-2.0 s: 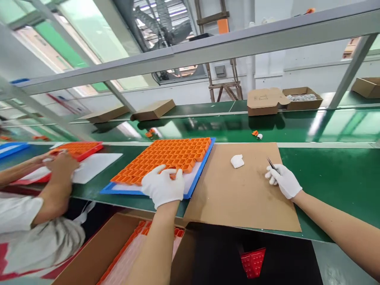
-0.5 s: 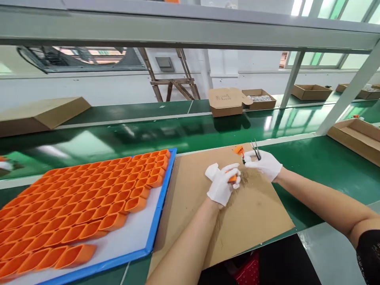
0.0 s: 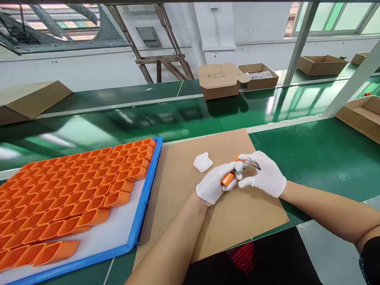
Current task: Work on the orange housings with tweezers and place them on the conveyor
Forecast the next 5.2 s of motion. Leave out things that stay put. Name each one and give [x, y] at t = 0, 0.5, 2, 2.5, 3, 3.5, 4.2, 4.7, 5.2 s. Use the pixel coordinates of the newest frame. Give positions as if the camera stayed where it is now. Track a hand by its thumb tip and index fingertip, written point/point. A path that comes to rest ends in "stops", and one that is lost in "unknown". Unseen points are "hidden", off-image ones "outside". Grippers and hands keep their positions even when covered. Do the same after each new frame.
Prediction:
orange plastic housing: [227, 179] [229, 183] [232, 181] [230, 169] [230, 168] [233, 168] [233, 172] [236, 172] [240, 172]
orange plug cap with wired circuit board: [240, 164] [249, 170] [250, 167] [255, 159] [253, 158] [250, 159] [246, 161] [239, 162] [232, 164]
black metal tweezers: [253, 164] [258, 169] [262, 171] [263, 163] [265, 172] [264, 179] [262, 190] [261, 188] [260, 186]
left hand: [238, 163]/[238, 174] [236, 162]/[242, 186] [239, 166]/[241, 173] [239, 173]/[234, 161] [242, 173]/[231, 162] [234, 171]/[240, 162] [241, 179]/[238, 164] [245, 180]/[240, 165] [248, 181]/[247, 165]
right hand: [235, 186]/[237, 158] [243, 175]/[240, 170] [243, 170]/[241, 163] [248, 164]/[249, 156] [248, 155]/[263, 167] unknown

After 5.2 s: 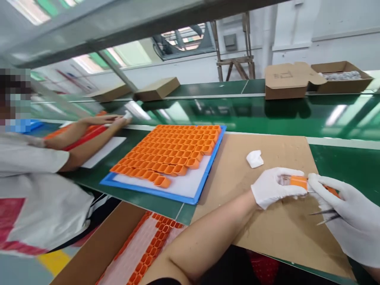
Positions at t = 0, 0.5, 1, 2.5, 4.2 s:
black metal tweezers: [330, 210] [329, 207] [321, 214] [330, 199] hidden
left hand: [312, 197]/[306, 178] [309, 189]/[301, 174] [306, 192]/[299, 174] [309, 192]/[304, 176] [305, 192]/[302, 175]

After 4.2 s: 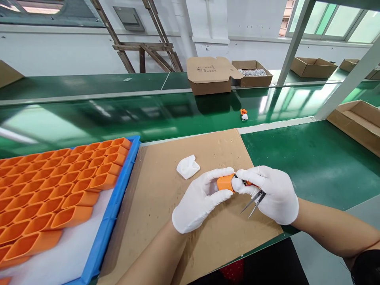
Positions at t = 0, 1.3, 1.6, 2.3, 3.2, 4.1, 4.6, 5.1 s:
orange plastic housing: [226, 183] [224, 182] [232, 172] [226, 176] [224, 179] [225, 182] [226, 183] [227, 185]
orange plug cap with wired circuit board: hidden [242, 180] hidden hidden [241, 168] [256, 181] [249, 183] [242, 185]
black metal tweezers: hidden [252, 216] [262, 167] hidden [248, 184] [267, 206] [262, 211] [258, 215]
left hand: [233, 190]/[232, 172] [232, 190]/[228, 170] [238, 188]/[230, 161] [237, 183]/[230, 165] [227, 185]/[236, 173] unknown

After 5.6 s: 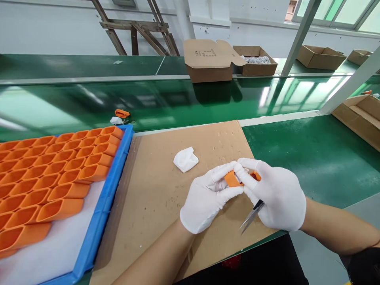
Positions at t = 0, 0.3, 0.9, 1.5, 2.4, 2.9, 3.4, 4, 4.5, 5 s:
orange plastic housing: [233, 179] [229, 172] [237, 189] [232, 184] [226, 175] [229, 179] [230, 180] [231, 181] [219, 172] [221, 175]
orange plug cap with wired circuit board: [252, 177] [246, 176] [254, 202] [239, 198] [239, 187] [243, 194] [243, 196] [244, 195] [234, 178] [234, 177]
black metal tweezers: [252, 215] [272, 161] [267, 169] [246, 169] [283, 176] [271, 186] [271, 180] [272, 177] [266, 164] [274, 191]
left hand: [245, 189]/[239, 167] [237, 179]/[234, 160] [245, 198]/[247, 176] [244, 188]/[241, 167] [235, 182]/[233, 163] [231, 183]/[236, 167] [232, 185]/[237, 167] [232, 186]/[237, 168] [223, 172]/[222, 156] [228, 175]/[225, 161]
right hand: [256, 191]/[233, 167] [249, 160]/[241, 153] [239, 200]/[242, 191] [235, 196]/[238, 190] [246, 179]/[250, 188] [237, 185]/[230, 186] [238, 185]/[231, 186] [238, 184]/[232, 187] [247, 176]/[235, 166] [243, 190]/[234, 186]

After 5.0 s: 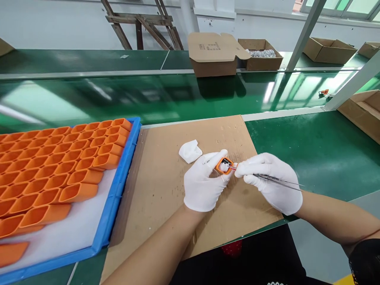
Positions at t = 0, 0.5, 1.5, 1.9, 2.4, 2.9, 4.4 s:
orange plastic housing: [224, 166] [226, 169] [227, 170] [228, 171] [229, 171] [227, 171] [230, 173]
orange plug cap with wired circuit board: [236, 169] [242, 168] [241, 169] [239, 171] [239, 169] [238, 169] [241, 182]
black metal tweezers: [274, 180] [272, 182] [270, 188] [271, 184] [270, 184] [272, 186] [272, 179]
left hand: [230, 166]/[228, 153] [227, 169]/[230, 156] [232, 172]/[230, 157] [231, 173]/[232, 158] [230, 173]/[234, 158] [230, 172]/[231, 158] [231, 174]/[236, 160]
right hand: [244, 179]/[236, 175] [242, 175]/[234, 175] [241, 179]/[228, 181] [241, 180]/[230, 180] [239, 181]/[230, 181] [243, 178]/[231, 179] [242, 177]/[236, 181]

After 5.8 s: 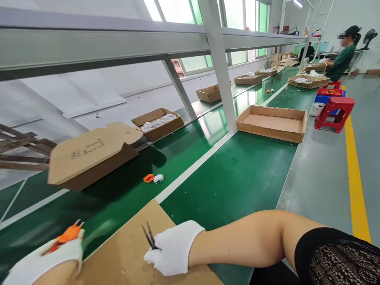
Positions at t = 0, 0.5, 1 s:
black metal tweezers: [150, 237] [151, 236] [162, 232]
right hand: [144, 266]/[159, 259] [146, 267]/[156, 265] [154, 248]/[165, 252]

